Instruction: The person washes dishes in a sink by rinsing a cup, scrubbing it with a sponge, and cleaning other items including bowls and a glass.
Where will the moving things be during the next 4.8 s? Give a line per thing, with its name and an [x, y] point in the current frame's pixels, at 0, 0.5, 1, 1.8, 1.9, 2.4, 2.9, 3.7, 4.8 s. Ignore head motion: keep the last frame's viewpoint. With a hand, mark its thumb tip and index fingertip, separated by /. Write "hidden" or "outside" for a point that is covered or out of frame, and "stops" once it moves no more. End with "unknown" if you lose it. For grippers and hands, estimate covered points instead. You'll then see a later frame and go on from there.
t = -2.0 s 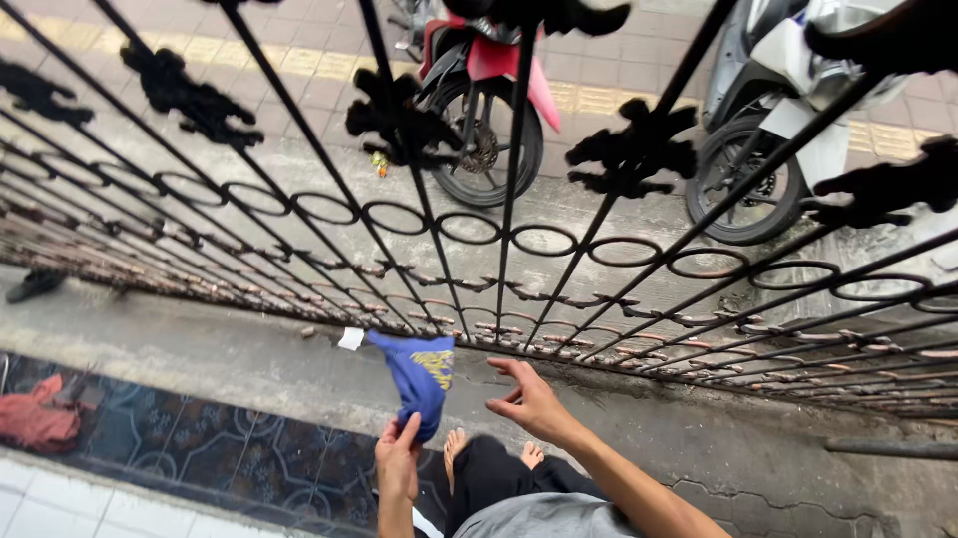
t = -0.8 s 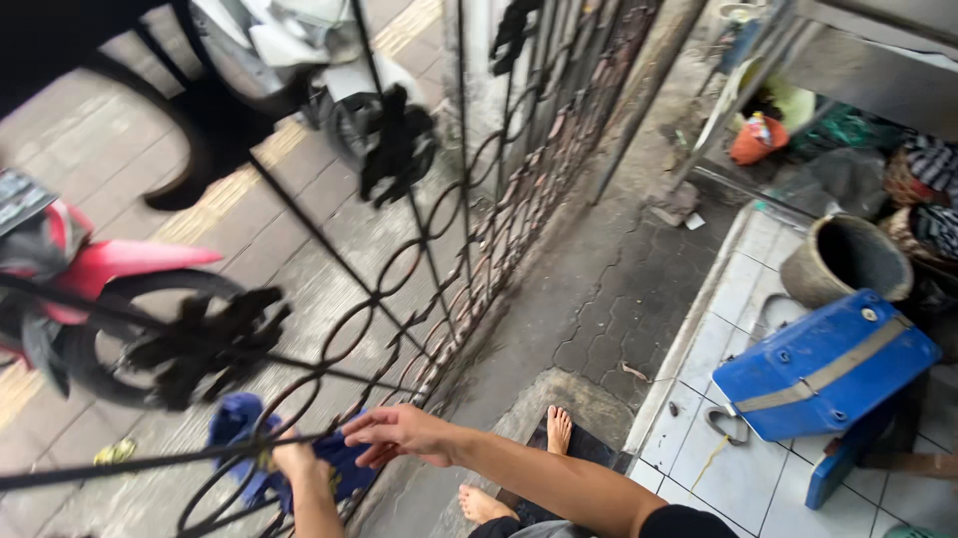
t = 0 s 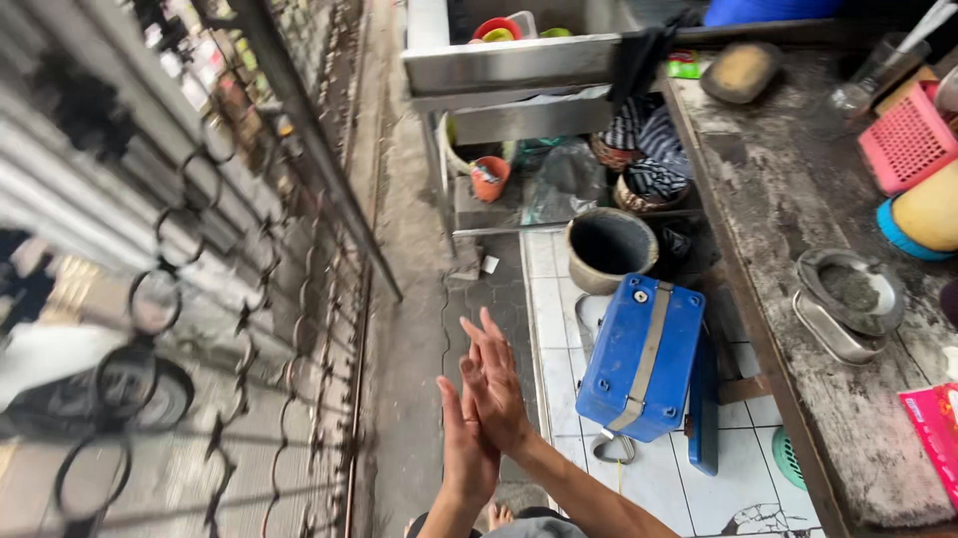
lime green blender blade cup: hidden [492, 48] [492, 48] [492, 48] [492, 48] [492, 48] [492, 48] outside outside
right hand: [468, 362]/[461, 322] [452, 102]/[447, 81] outside outside outside outside outside outside outside

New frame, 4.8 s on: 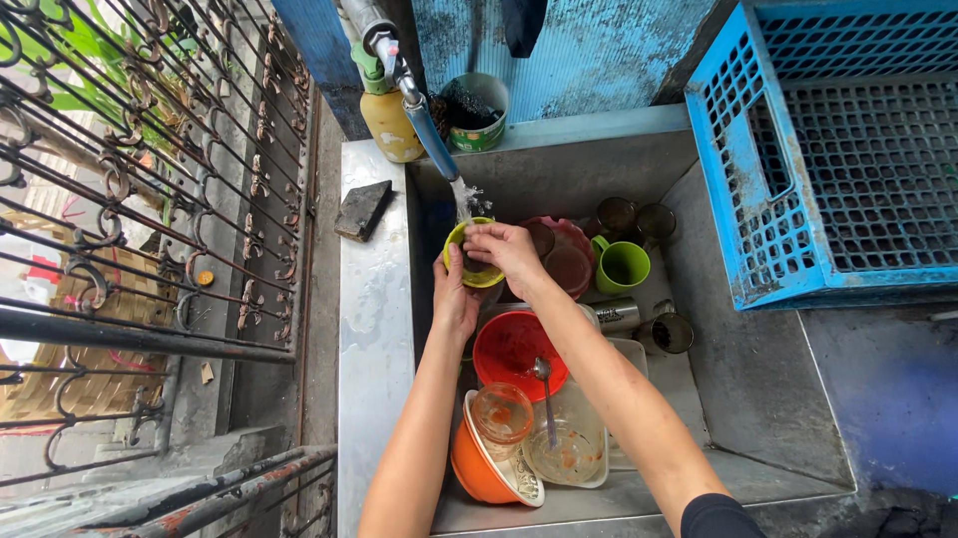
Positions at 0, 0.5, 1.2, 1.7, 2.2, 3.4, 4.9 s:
lime green blender blade cup: [476, 254] [473, 249] [487, 235] [477, 236] [485, 287] [471, 284] [468, 281]
dark scrubbing pad: [445, 114] [445, 114] [445, 114] [445, 114] [445, 114] [445, 114] [449, 263]
left hand: [452, 241]/[451, 244] [458, 238]/[445, 237] [504, 251]/[465, 217] [444, 226]/[444, 230] [471, 258]/[471, 253] [450, 250]/[468, 266] [455, 257]/[457, 257]
right hand: [471, 237]/[465, 231] [474, 221]/[465, 219] [510, 224]/[500, 206] [495, 220]/[486, 205] [497, 153]/[479, 137] [603, 194]/[598, 194] [476, 253]/[450, 242]

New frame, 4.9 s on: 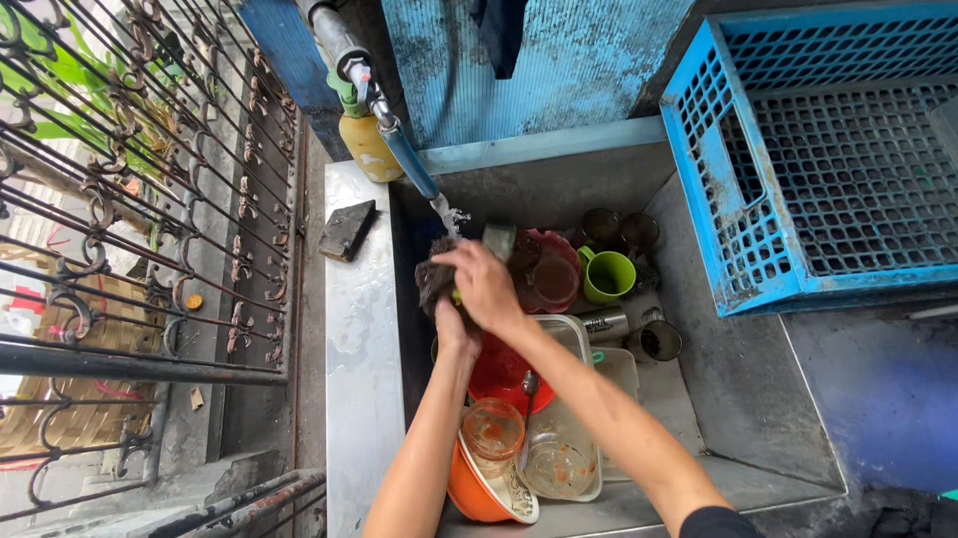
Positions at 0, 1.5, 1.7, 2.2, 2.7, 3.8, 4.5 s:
lime green blender blade cup: [457, 296] [452, 283] [455, 289] [478, 272] [452, 262] [457, 275] [452, 275]
dark scrubbing pad: [436, 278] [474, 251] [484, 260] [512, 239] [535, 221] [481, 258] [489, 246]
left hand: [443, 272]/[445, 273] [412, 265]/[441, 267] [421, 270]/[454, 275] [438, 251]/[460, 266] [405, 242]/[437, 246] [412, 245]/[440, 261] [401, 248]/[431, 266]
right hand: [462, 268]/[436, 258] [478, 246]/[491, 242] [471, 249]/[487, 258] [485, 222]/[485, 242] [524, 213]/[533, 213] [485, 250]/[481, 243] [501, 232]/[498, 227]

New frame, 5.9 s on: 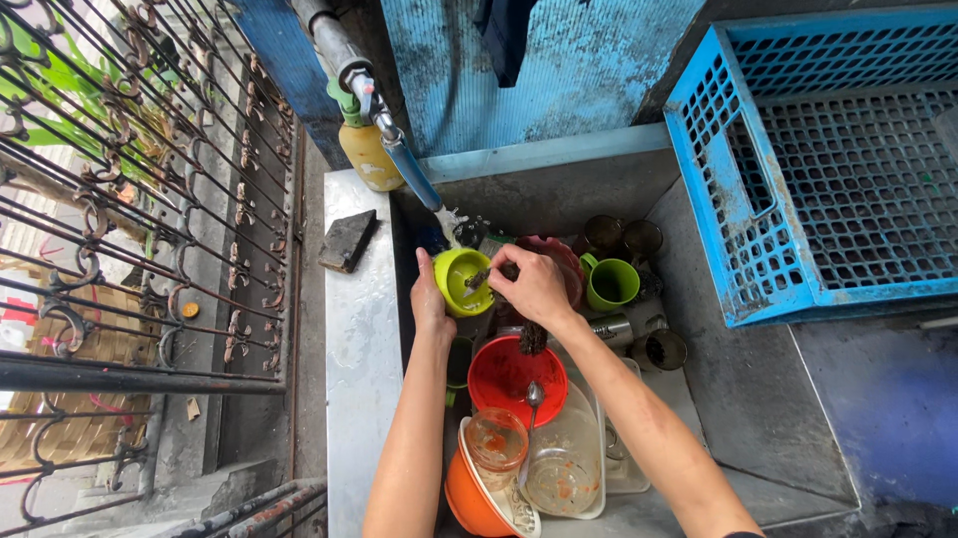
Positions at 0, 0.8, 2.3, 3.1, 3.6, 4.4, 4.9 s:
dark scrubbing pad: [521, 311] [518, 319] [486, 308] [485, 304] [490, 290] [485, 294] [487, 302]
right hand: [492, 274]/[494, 271] [482, 282]/[483, 280] [460, 318]/[465, 314] [465, 305]/[472, 299] [470, 288]/[474, 287] [465, 288]/[476, 287] [469, 302]/[475, 301]

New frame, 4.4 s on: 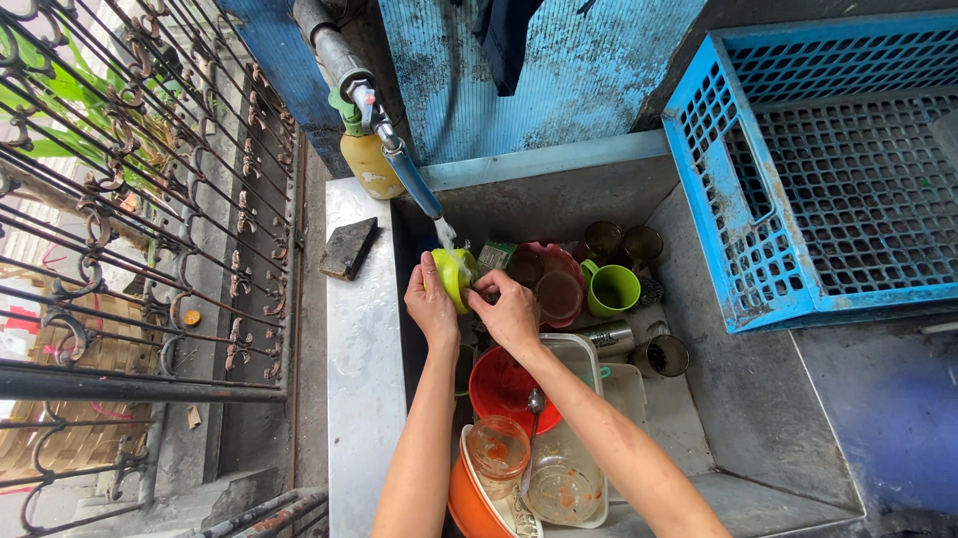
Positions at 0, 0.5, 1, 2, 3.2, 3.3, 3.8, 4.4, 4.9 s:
dark scrubbing pad: [485, 299] [487, 307] [506, 316] [483, 301] [500, 310] [502, 315] [511, 318] [504, 315] [497, 318]
left hand: [426, 255]/[444, 271] [411, 258]/[434, 268] [404, 258]/[434, 266] [404, 259]/[432, 267] [400, 261]/[432, 267] [403, 257]/[436, 265] [420, 253]/[447, 263] [451, 247]/[462, 261] [449, 254]/[457, 265]
right hand: [465, 294]/[476, 293] [469, 308]/[475, 306] [478, 288]/[478, 282] [466, 296]/[472, 296] [477, 283]/[479, 269] [479, 286]/[479, 278] stops

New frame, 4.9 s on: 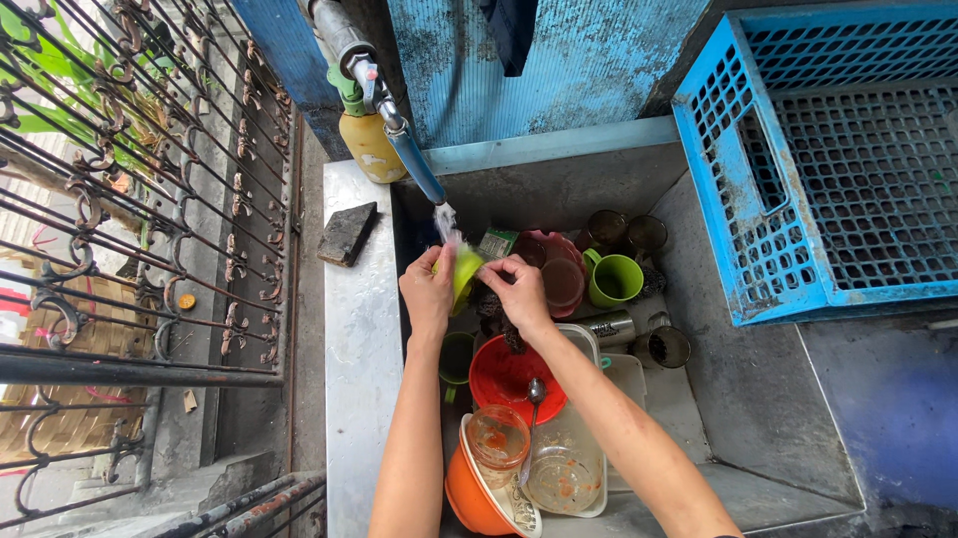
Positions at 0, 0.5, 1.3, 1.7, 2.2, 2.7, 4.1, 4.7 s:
lime green blender blade cup: [464, 275] [470, 278] [466, 285] [463, 284] [463, 260] [456, 257] [443, 268] [473, 247]
dark scrubbing pad: [497, 311] [514, 321] [516, 325] [509, 314] [566, 270] [547, 250] [498, 274] [483, 277]
left hand: [448, 245]/[456, 257] [457, 241]/[464, 254] [451, 246]/[457, 264] [453, 246]/[456, 267] [418, 240]/[452, 243] [417, 259]/[446, 251] [432, 267]/[441, 262] [478, 275]/[475, 268]
right hand: [478, 270]/[480, 269] [487, 298]/[483, 294] [492, 303]/[491, 303] [501, 283]/[495, 285] [567, 230]/[565, 226] [574, 208]/[570, 208] [481, 260]/[481, 253] [477, 277]/[470, 262]

